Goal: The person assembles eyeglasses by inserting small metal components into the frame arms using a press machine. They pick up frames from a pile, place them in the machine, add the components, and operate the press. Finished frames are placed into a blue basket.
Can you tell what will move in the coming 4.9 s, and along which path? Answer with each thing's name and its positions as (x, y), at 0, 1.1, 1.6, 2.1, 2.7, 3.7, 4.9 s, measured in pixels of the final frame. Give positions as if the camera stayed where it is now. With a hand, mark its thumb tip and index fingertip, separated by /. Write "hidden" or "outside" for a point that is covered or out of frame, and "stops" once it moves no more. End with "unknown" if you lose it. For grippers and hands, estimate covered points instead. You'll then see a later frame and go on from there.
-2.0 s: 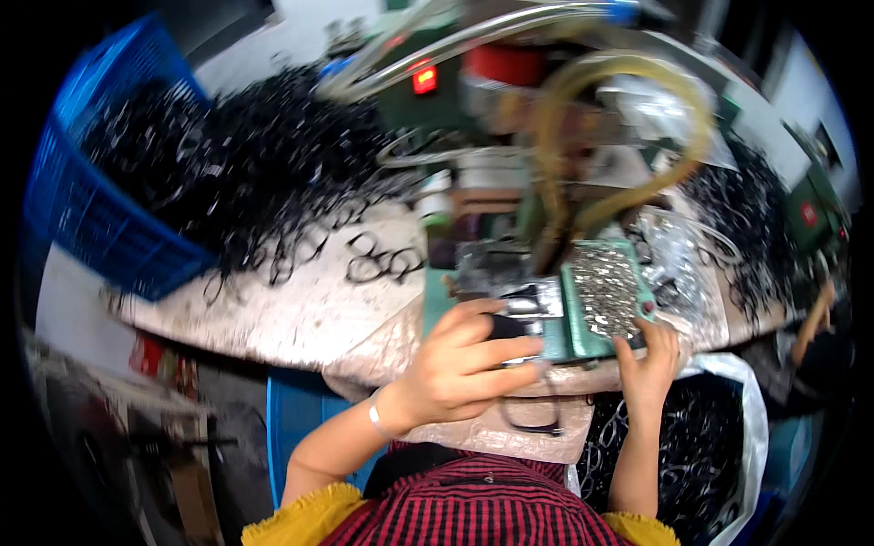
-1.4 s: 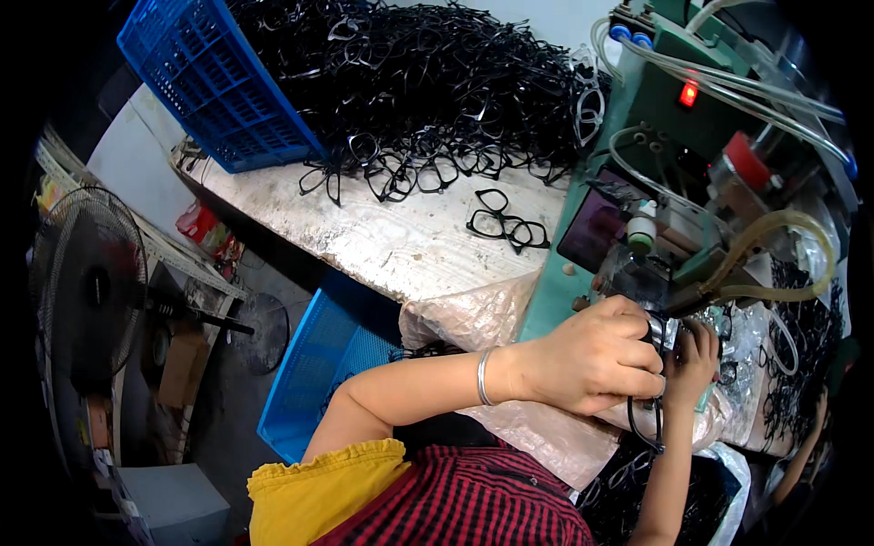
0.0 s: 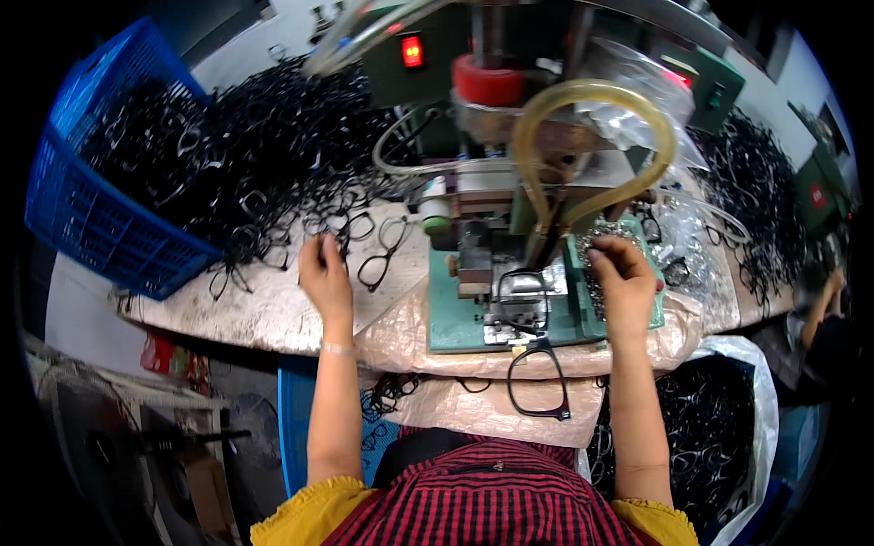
black eyeglass frame: (332, 240) (537, 344) stops
black eyeglass frame: hidden hidden hidden hidden (350, 271) (513, 327) (477, 384)
left hand: (330, 238)/(330, 244) (525, 361)/(546, 348) (411, 331)/(410, 311) (314, 211)/(300, 223) (342, 261)/(343, 265) (575, 396)/(540, 385) (313, 232)/(308, 236)
right hand: (595, 254)/(595, 245) (624, 269)/(629, 265) (662, 270)/(657, 258) (633, 269)/(634, 256) (549, 259)/(568, 235) (613, 270)/(619, 263) (637, 311)/(640, 304)

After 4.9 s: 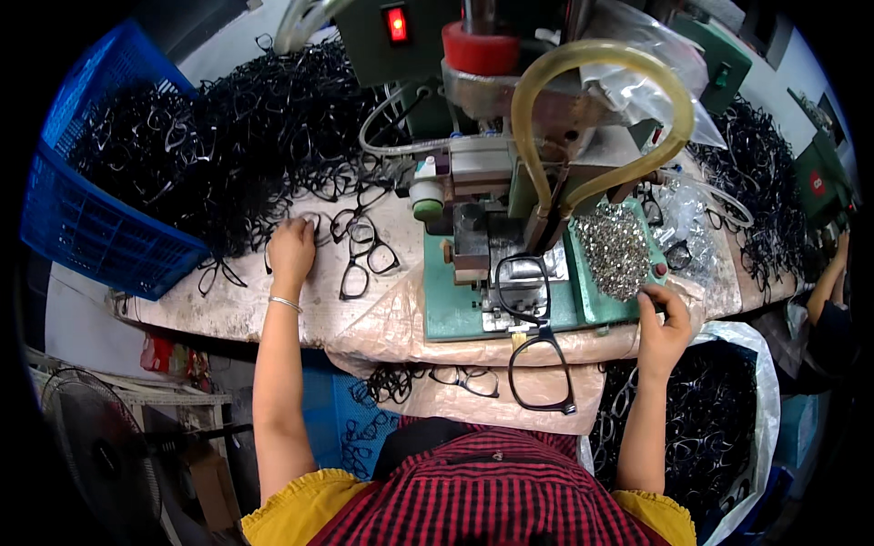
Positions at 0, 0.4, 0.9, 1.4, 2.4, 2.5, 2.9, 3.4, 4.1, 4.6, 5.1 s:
black eyeglass frame: (298, 235) (326, 241) (323, 213) (521, 326) (472, 393) stops
black eyeglass frame: hidden hidden hidden (371, 268) (344, 249) (350, 270) (334, 232) (338, 189) (545, 328) (532, 335) (532, 335)
left hand: (304, 221)/(299, 225) (331, 236)/(334, 233) (394, 241)/(394, 231) (520, 349)/(537, 340) (348, 248)/(349, 246) (349, 254)/(347, 252) (342, 225)/(338, 223) (374, 215)/(359, 194) (524, 348)/(532, 336) (367, 271)/(375, 245) (289, 214)/(291, 204)
right hand: (639, 295)/(642, 287) (552, 239)/(570, 208) (545, 277)/(566, 213) (631, 252)/(634, 249) (620, 243)/(622, 232) (644, 278)/(646, 269) (582, 244)/(590, 225) (542, 244)/(570, 197) (599, 257)/(605, 247) (650, 239)/(650, 233) (622, 237)/(624, 229)

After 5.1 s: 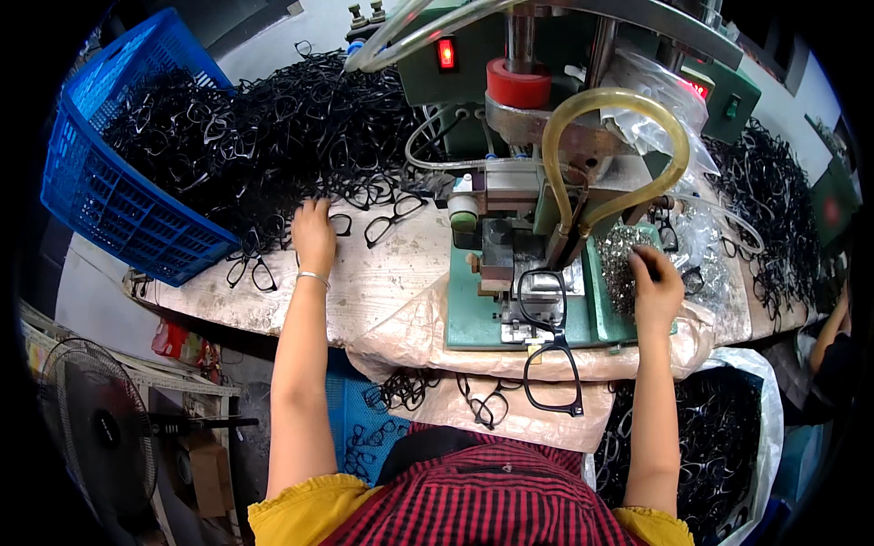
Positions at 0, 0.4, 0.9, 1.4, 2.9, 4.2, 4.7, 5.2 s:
black eyeglass frame: (328, 227) (355, 212) (379, 248) (544, 340) (539, 335) (539, 335) hidden hidden
black eyeglass frame: hidden hidden hidden (425, 228) (409, 215) (414, 162) (543, 335) (540, 342)
left hand: (324, 217)/(327, 207) (363, 220)/(363, 211) (384, 251)/(388, 234) (529, 358)/(547, 348) (417, 213)/(392, 211) (438, 191)/(440, 173) (540, 354)/(552, 344) (378, 408)/(408, 379)
right hand: (639, 263)/(641, 255) (613, 286)/(617, 268) (564, 263)/(585, 224) (629, 281)/(635, 267) (603, 275)/(605, 262) (559, 260)/(580, 219) (631, 286)/(636, 278) (637, 271)/(639, 266)

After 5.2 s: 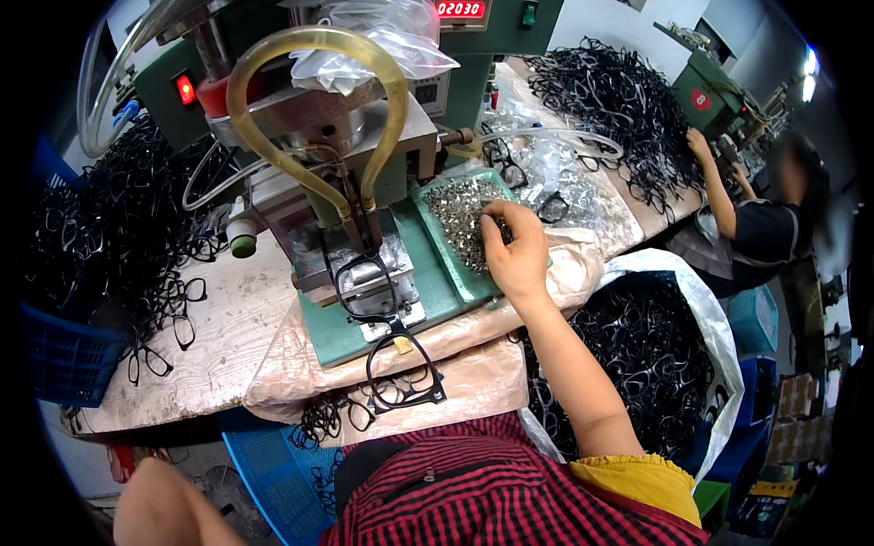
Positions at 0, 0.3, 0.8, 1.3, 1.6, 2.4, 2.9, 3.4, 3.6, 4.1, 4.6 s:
black eyeglass frame: (184, 293) (184, 293) (184, 293) (173, 308) (171, 254) (369, 349) (360, 351) stops
black eyeglass frame: hidden hidden hidden hidden hidden hidden hidden hidden hidden (219, 293) (170, 254)
left hand: (186, 477)/(194, 443) (207, 433)/(223, 395) (127, 317)/(126, 301) (176, 318)/(188, 309) (199, 278)/(207, 274) (404, 342)/(410, 323) (128, 357)/(127, 365) (202, 275)/(203, 277) (198, 262)/(193, 256) (223, 284)/(218, 295) (196, 274)/(194, 258)
right hand: (475, 218)/(476, 213) (476, 224)/(475, 217) (492, 249)/(492, 243) (386, 244)/(393, 219) (379, 256)/(392, 205) (530, 213)/(527, 206) (491, 206)/(484, 194) (539, 267)/(538, 256) (483, 234)/(480, 225) (378, 246)/(393, 200) (356, 255)/(382, 201)

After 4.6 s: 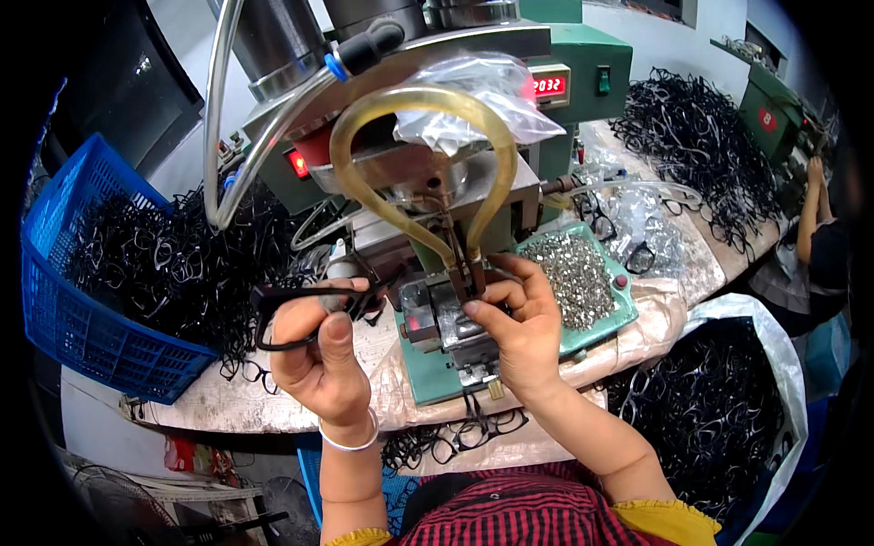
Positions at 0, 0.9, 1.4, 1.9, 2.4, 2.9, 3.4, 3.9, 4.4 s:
black eyeglass frame: (321, 300) (495, 395) (484, 385) (484, 385) (484, 385) (484, 385) hidden hidden hidden
black eyeglass frame: hidden hidden hidden hidden (359, 348) (318, 329) (323, 378) (312, 357) (360, 375)
left hand: (340, 317)/(336, 302) (486, 389)/(485, 381) (302, 349)/(300, 325) (305, 342)/(305, 335) (329, 343)/(322, 330) (330, 332)/(334, 329) (329, 400)/(332, 349) (308, 359)/(316, 344) (373, 371)/(370, 362)
right hand: (473, 307)/(498, 259) (565, 290)/(570, 284) (528, 264)/(526, 259) (543, 266)/(542, 259) (540, 296)/(544, 267) (485, 306)/(503, 249) (476, 303)/(502, 251) (505, 292)/(523, 254) (597, 275)/(595, 266)

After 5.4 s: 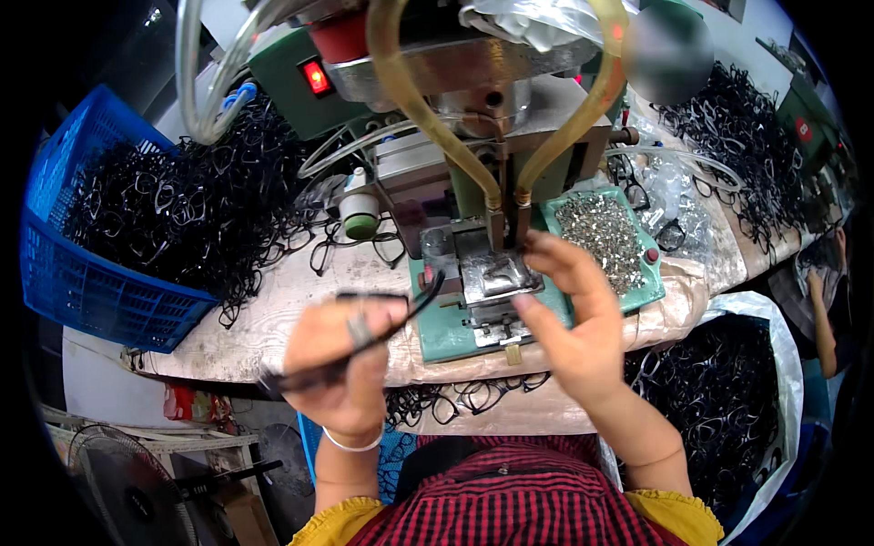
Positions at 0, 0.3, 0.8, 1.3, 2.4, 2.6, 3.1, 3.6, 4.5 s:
black eyeglass frame: (358, 348) (367, 371) (516, 347) (509, 351) (509, 351) (509, 351) hidden hidden hidden
black eyeglass frame: hidden hidden hidden hidden (345, 290) (305, 292) (484, 366) (497, 340) (462, 335)
left hand: (365, 326)/(361, 305) (377, 376)/(373, 363) (516, 362)/(523, 347) (395, 360)/(379, 335) (339, 294)/(348, 294) (300, 313)/(300, 294) (472, 378)/(484, 373) (496, 356)/(510, 351) (276, 251)/(275, 249)
right hand: (515, 299)/(535, 231) (482, 300)/(482, 274) (627, 237)/(625, 225) (543, 241)/(546, 242) (519, 256)/(531, 223) (518, 259)/(536, 210) (610, 304)/(617, 283) (582, 249)/(589, 241) (592, 227)/(592, 218)

